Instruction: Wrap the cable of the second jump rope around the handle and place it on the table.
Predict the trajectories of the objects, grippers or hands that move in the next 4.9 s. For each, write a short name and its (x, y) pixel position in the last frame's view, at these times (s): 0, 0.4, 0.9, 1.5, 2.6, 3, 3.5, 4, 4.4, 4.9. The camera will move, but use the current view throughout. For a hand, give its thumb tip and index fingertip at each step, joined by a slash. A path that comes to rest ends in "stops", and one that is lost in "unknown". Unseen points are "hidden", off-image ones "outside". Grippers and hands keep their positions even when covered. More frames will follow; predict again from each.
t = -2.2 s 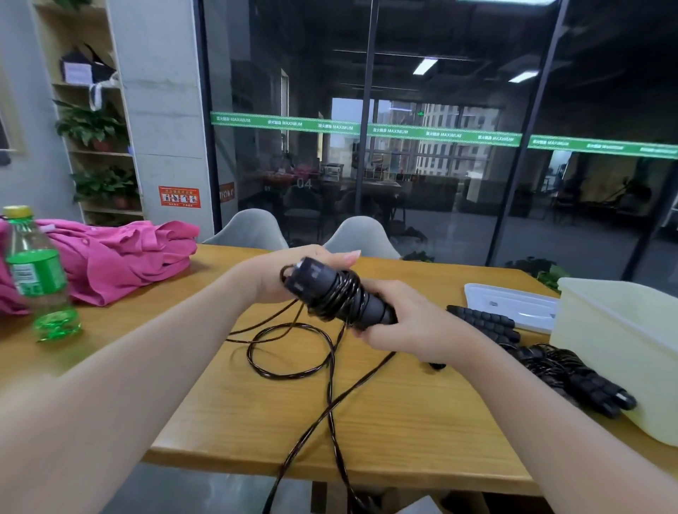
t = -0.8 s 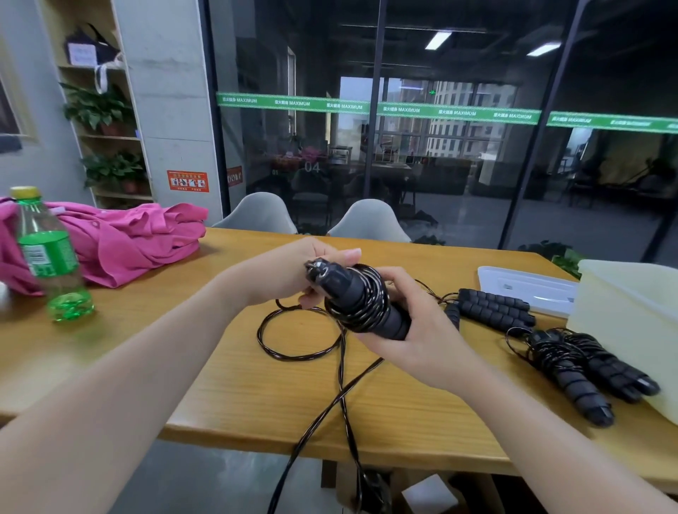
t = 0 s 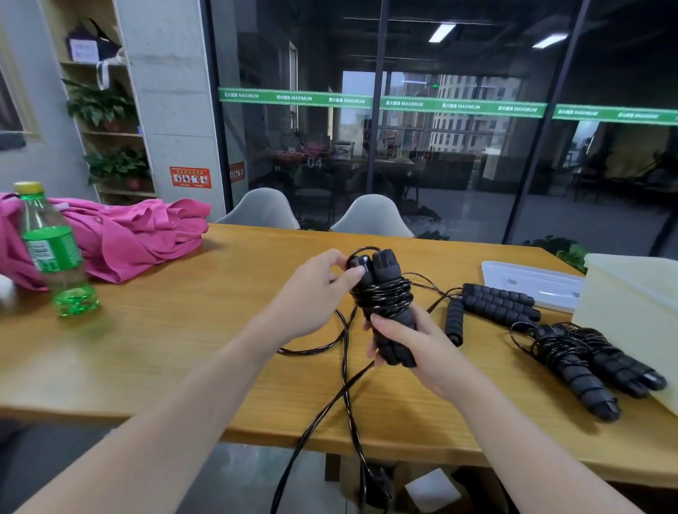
black jump rope with foam handles: (386, 302) (388, 294) (394, 308) (388, 319) (394, 327) (396, 328) (394, 323) (386, 326) (379, 332) (376, 337)
left hand: (362, 263)/(361, 267) (367, 266)/(363, 280) (361, 287)/(368, 288) (318, 243)/(335, 274) (377, 281)/(354, 310) (375, 288)/(356, 324) (364, 285)/(343, 323) (350, 302)/(342, 328) (347, 300)/(340, 326) (343, 281)/(345, 315)
right hand: (370, 321)/(368, 309) (354, 322)/(404, 248) (365, 302)/(388, 264) (376, 299)/(370, 302) (400, 314)/(370, 327) (382, 316)/(373, 304) (365, 323)/(383, 278) (358, 334)/(371, 285) (354, 332)/(364, 292) (357, 332)/(354, 303)

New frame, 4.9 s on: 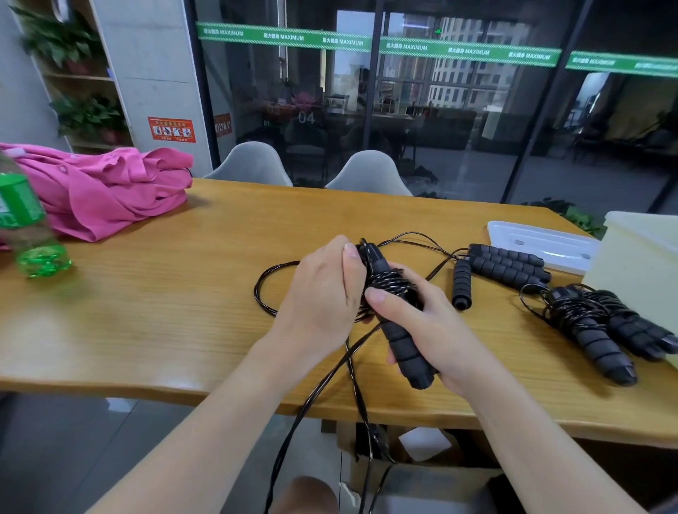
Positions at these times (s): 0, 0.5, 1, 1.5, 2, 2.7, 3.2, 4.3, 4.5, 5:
black jump rope with foam handles: (390, 302) (403, 306) (425, 291) (419, 299) (422, 306) (424, 308) (428, 300) (395, 292) (405, 290) (460, 298)
left hand: (351, 237)/(354, 277) (368, 243)/(371, 237) (395, 269)/(382, 233) (374, 272)/(364, 265) (381, 260)/(376, 252) (391, 281)/(384, 277) (386, 275)/(378, 274) (395, 240)/(393, 246) (410, 250)/(409, 251) (451, 271)/(461, 260)
right hand: (369, 296)/(363, 263) (382, 288)/(373, 284) (406, 266)/(404, 275) (401, 279)/(395, 285) (398, 287)/(394, 291) (399, 317)/(389, 280) (407, 294)/(392, 281) (376, 325)/(375, 266) (386, 328)/(393, 256) (444, 315)/(453, 248)

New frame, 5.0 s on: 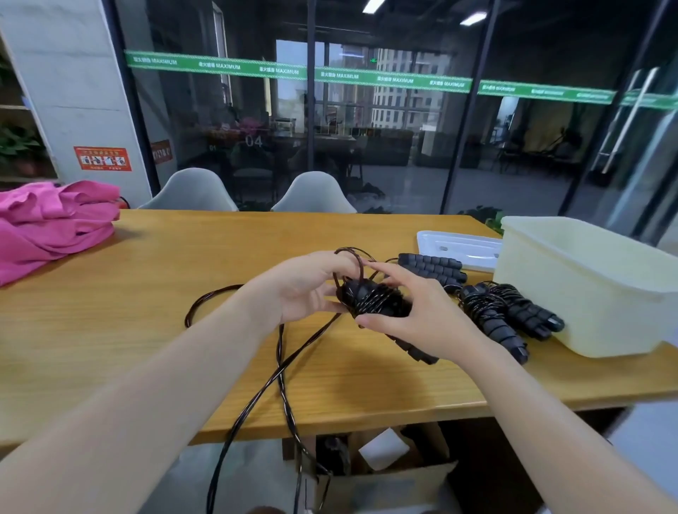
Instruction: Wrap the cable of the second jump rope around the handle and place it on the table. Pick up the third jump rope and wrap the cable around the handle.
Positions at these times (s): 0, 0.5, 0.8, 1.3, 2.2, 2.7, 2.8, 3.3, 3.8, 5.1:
black jump rope with foam handles: (377, 304) (441, 311) (443, 325) (441, 327) (463, 309) (454, 316) stops
black jump rope with foam handles: (432, 264) (432, 264) (432, 264) (432, 264) (432, 264) (432, 264) (432, 264) (411, 264) (380, 237) (330, 267)
black jump rope with foam handles: (388, 279) (388, 279) (388, 279) (388, 279) (388, 279) (388, 279) (387, 282) (384, 296) (365, 242) (283, 270)
left hand: (362, 280)/(372, 270) (420, 256)/(434, 272) (426, 284)/(423, 294) (419, 305)/(420, 316) (425, 290)/(428, 303) (419, 285)/(418, 299) (412, 270)/(410, 286) (396, 271)/(380, 276) (350, 199)/(358, 211) (301, 254)/(300, 269)
right hand: (359, 321)/(365, 259) (403, 330)/(431, 246) (406, 350)/(428, 256) (408, 350)/(429, 303) (444, 325)/(463, 314) (453, 273)/(454, 280) (456, 263)/(454, 270) (418, 277)/(421, 266) (355, 208)/(355, 230) (344, 288)/(328, 270)

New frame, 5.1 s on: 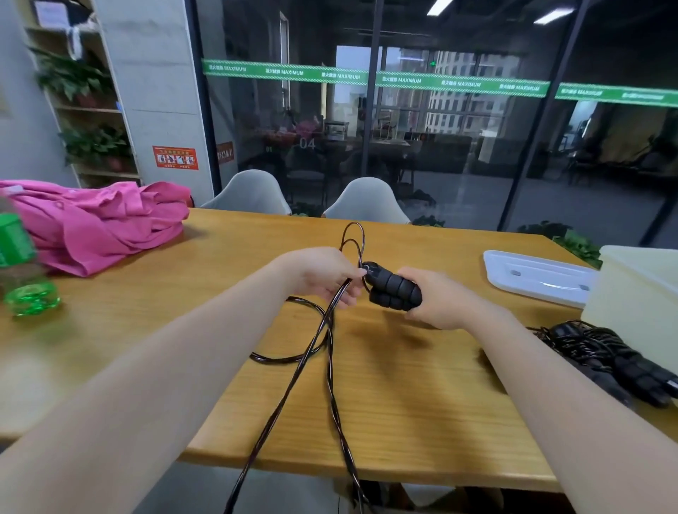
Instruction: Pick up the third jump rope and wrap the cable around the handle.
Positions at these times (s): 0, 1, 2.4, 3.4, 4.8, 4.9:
black jump rope with foam handles: (394, 288) (412, 292) (436, 272) (487, 192) (413, 281) (399, 297)
black jump rope with foam handles: (344, 288) (218, 244) (183, 286) stops
left hand: (364, 272)/(361, 288) (195, 227)/(195, 231) (359, 204)/(353, 209) (387, 267)/(391, 302) (400, 230)/(362, 243) (438, 267)/(393, 274)
right hand: (408, 314)/(393, 292) (421, 309)/(419, 312) (439, 322)/(398, 296) (433, 209)/(420, 181) (425, 322)/(438, 317) (413, 327)/(430, 325)

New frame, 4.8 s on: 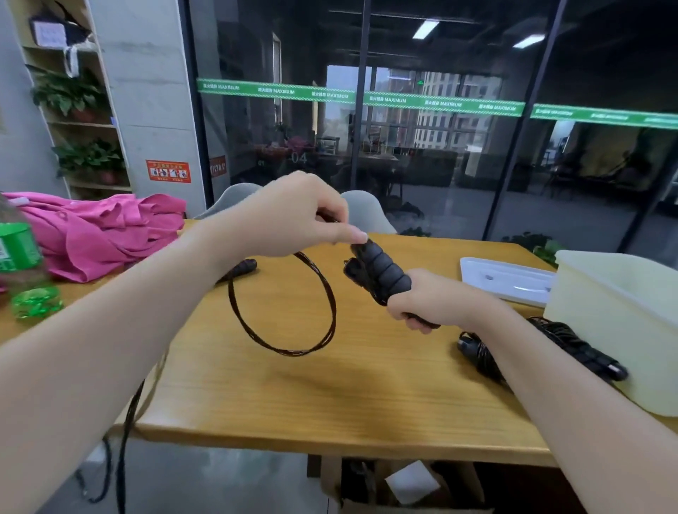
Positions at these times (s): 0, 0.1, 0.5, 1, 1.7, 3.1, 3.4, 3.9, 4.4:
black jump rope with foam handles: (381, 276) (370, 290) (356, 285) (365, 233) (371, 256) (356, 240) (346, 253) (349, 250) (368, 249)
left hand: (367, 232)/(338, 243) (398, 261)/(363, 269) (384, 251)/(350, 268) (358, 257)/(356, 281) (374, 251)/(379, 284) (373, 227)/(372, 256) (361, 237)/(360, 266) (364, 249)/(357, 272) (369, 251)/(367, 275)
right hand: (395, 314)/(405, 308) (386, 319)/(400, 316) (378, 340)/(372, 329) (377, 276)/(387, 275) (365, 286)/(362, 260) (365, 272)/(362, 224) (347, 289)/(349, 240) (347, 285)/(363, 231) (376, 246)/(358, 256)

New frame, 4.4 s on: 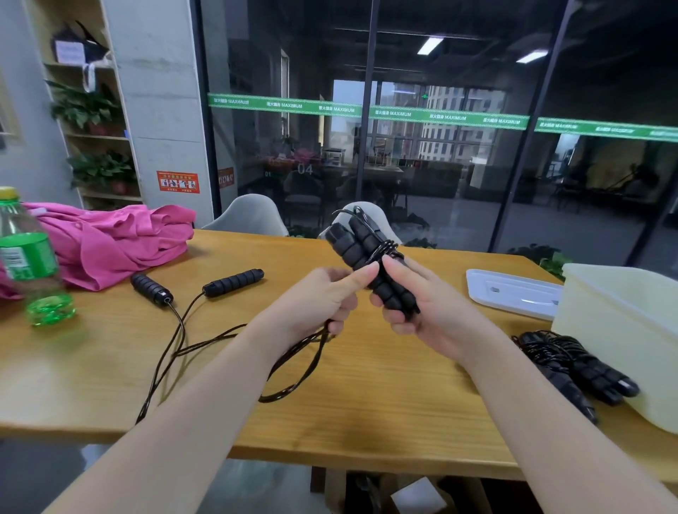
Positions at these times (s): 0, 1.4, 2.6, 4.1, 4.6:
black jump rope with foam handles: (375, 262) (369, 275) (375, 284) (414, 267) (380, 292)
left hand: (377, 263)/(374, 286) (383, 260)/(380, 293) (398, 264)/(387, 308) (388, 284)/(384, 301) (391, 278)/(391, 305)
right hand: (383, 259)/(366, 268) (374, 312)/(383, 263) (388, 317)/(395, 264) (402, 291)/(410, 251) (379, 336)/(402, 265)

